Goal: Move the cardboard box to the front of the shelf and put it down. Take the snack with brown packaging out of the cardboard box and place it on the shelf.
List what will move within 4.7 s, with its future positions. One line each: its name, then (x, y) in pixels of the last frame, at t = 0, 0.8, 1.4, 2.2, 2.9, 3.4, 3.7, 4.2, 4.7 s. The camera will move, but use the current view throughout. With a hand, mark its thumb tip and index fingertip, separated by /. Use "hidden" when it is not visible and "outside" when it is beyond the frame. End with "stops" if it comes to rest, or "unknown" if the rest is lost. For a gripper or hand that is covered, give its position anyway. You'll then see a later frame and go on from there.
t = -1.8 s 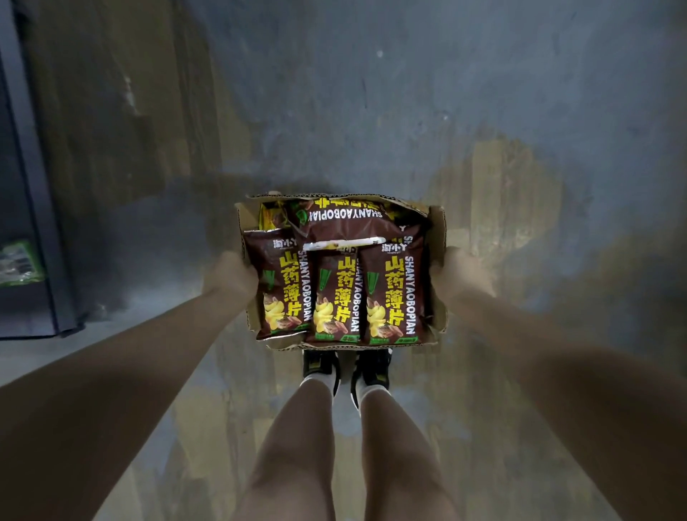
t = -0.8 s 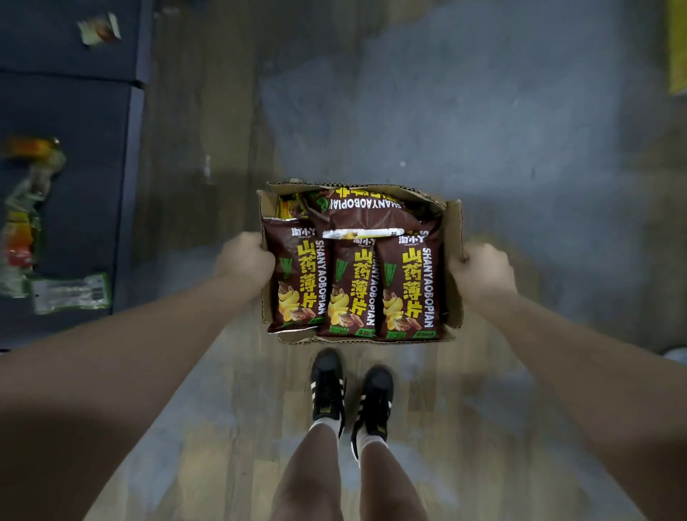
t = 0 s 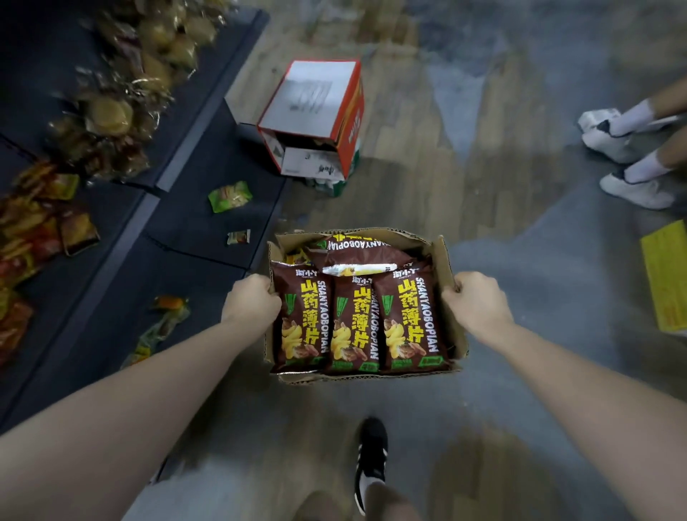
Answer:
open cardboard box: (363, 306) (315, 48) outside outside outside outside outside outside outside
brown yam chip bag: (302, 317) (260, 74) outside outside outside outside (277, 3) (277, 2) (266, 11)
brown yam chip bag: (411, 318) (369, 87) outside outside outside outside outside outside outside
brown yam chip bag: (360, 256) (307, 5) outside outside outside outside outside outside outside
brown yam chip bag: (355, 324) (316, 92) outside outside outside outside stops
left hand: (270, 294)/(270, 304) (234, 81)/(235, 94) outside (217, 1)/(225, 5) (243, 9)/(251, 14) (256, 18)/(260, 22) (256, 22)/(260, 29) outside (274, 4)/(244, 10)
right hand: (454, 289)/(464, 301) (404, 51)/(416, 50) outside outside outside outside outside outside outside

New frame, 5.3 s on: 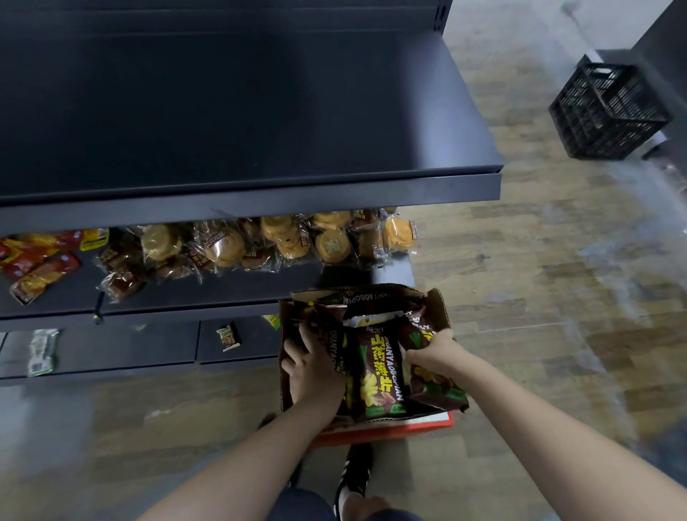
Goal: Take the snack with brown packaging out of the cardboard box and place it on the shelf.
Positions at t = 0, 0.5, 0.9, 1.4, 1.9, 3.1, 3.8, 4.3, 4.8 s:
brown yam chip bag: (325, 349) (298, 341) (228, 315) (34, 159) outside (74, 10) outside outside outside
brown yam chip bag: (429, 360) (429, 344) (373, 320) outside outside outside outside outside outside
left hand: (330, 374)/(298, 322) (310, 350)/(295, 332) (216, 316)/(250, 326) (34, 185)/outside outside (57, 18)/outside outside outside outside
right hand: (404, 353)/(431, 345) (402, 339)/(407, 326) (370, 282)/(331, 305) (53, 88)/(120, 130) (29, 6)/outside (60, 5)/outside outside (24, 46)/(27, 9) (4, 38)/(3, 14)

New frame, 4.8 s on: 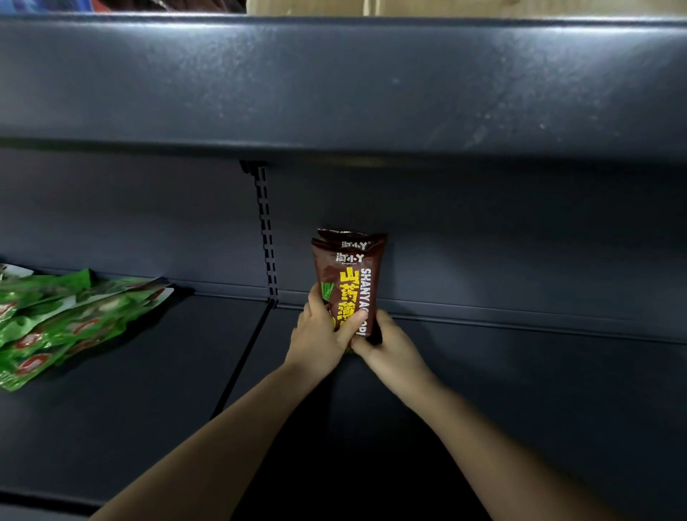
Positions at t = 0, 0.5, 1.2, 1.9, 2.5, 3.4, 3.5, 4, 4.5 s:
brown yam chip bag: (348, 295) (342, 290) (339, 270) stops
left hand: (372, 311)/(330, 284) (350, 312)/(310, 291) outside outside outside outside outside outside outside
right hand: (348, 333)/(347, 312) (375, 329)/(381, 319) outside outside outside outside outside outside outside

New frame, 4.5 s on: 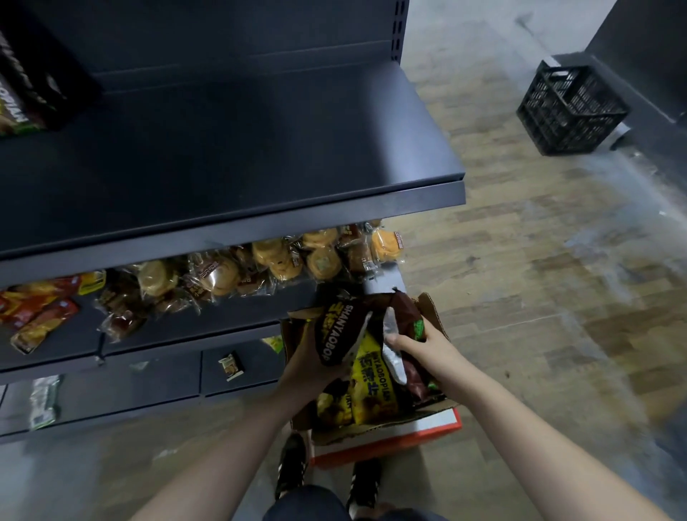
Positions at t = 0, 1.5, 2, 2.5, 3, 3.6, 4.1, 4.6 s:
brown yam chip bag: (341, 328) outside outside outside outside outside outside outside
brown yam chip bag: (408, 344) outside outside (5, 89) (5, 89) outside outside outside
left hand: (353, 367)/(326, 315) outside outside (20, 125)/outside outside outside outside outside
right hand: (384, 336)/(389, 314) (5, 105)/(15, 81) (7, 87)/(28, 66) (21, 92)/(46, 75) (23, 92)/(49, 73) (17, 93)/(47, 75) outside outside

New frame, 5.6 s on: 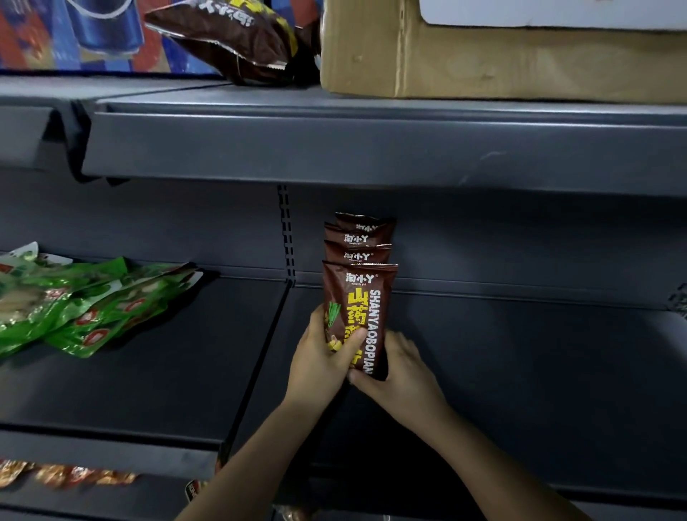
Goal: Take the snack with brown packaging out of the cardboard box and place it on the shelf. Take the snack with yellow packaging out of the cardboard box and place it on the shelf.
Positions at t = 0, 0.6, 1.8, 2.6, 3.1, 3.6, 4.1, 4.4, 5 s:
brown yam chip bag: (356, 317) (360, 320) (360, 299) stops
left hand: (363, 331)/(340, 303) (322, 275)/(354, 283) (517, 460)/(548, 435) outside outside outside outside outside outside
right hand: (347, 369)/(363, 323) (345, 340)/(362, 290) (631, 456)/(601, 447) outside outside outside outside outside outside

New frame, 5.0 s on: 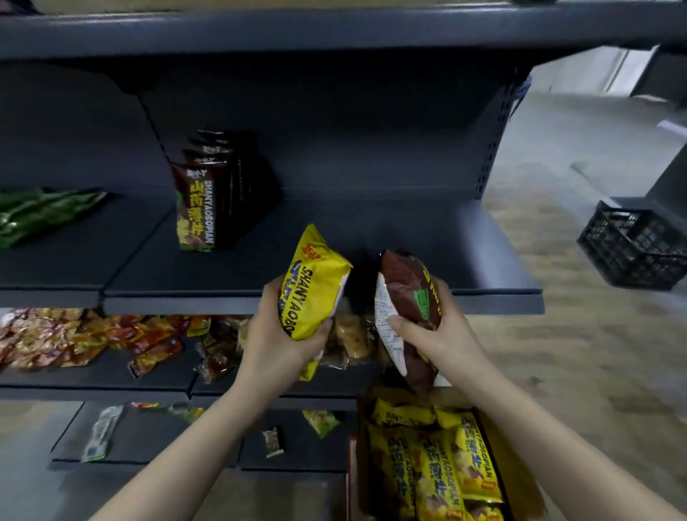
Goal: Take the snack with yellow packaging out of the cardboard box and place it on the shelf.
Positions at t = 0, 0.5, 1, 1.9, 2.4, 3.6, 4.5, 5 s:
brown yam chip bag: (408, 317) (237, 237) (189, 214) (171, 217) (194, 219) (188, 225) stops
yellow yam chip bag: (311, 295) (136, 231) (129, 217) (119, 219) (111, 221) (277, 176) (268, 165) (266, 169)
left hand: (334, 324)/(302, 277) (177, 250)/(139, 225) (166, 228)/(141, 215) (160, 231)/(135, 222) (153, 233)/(128, 224) (280, 220)/(258, 192) (273, 212)/(258, 187) (293, 223)/(304, 195)
right hand: (382, 319)/(410, 275) (233, 233)/(262, 208) (170, 214)/(227, 194) (170, 229)/(199, 192) (178, 258)/(177, 208) (279, 188)/(290, 182) (273, 197)/(287, 192) (356, 220)/(340, 215)

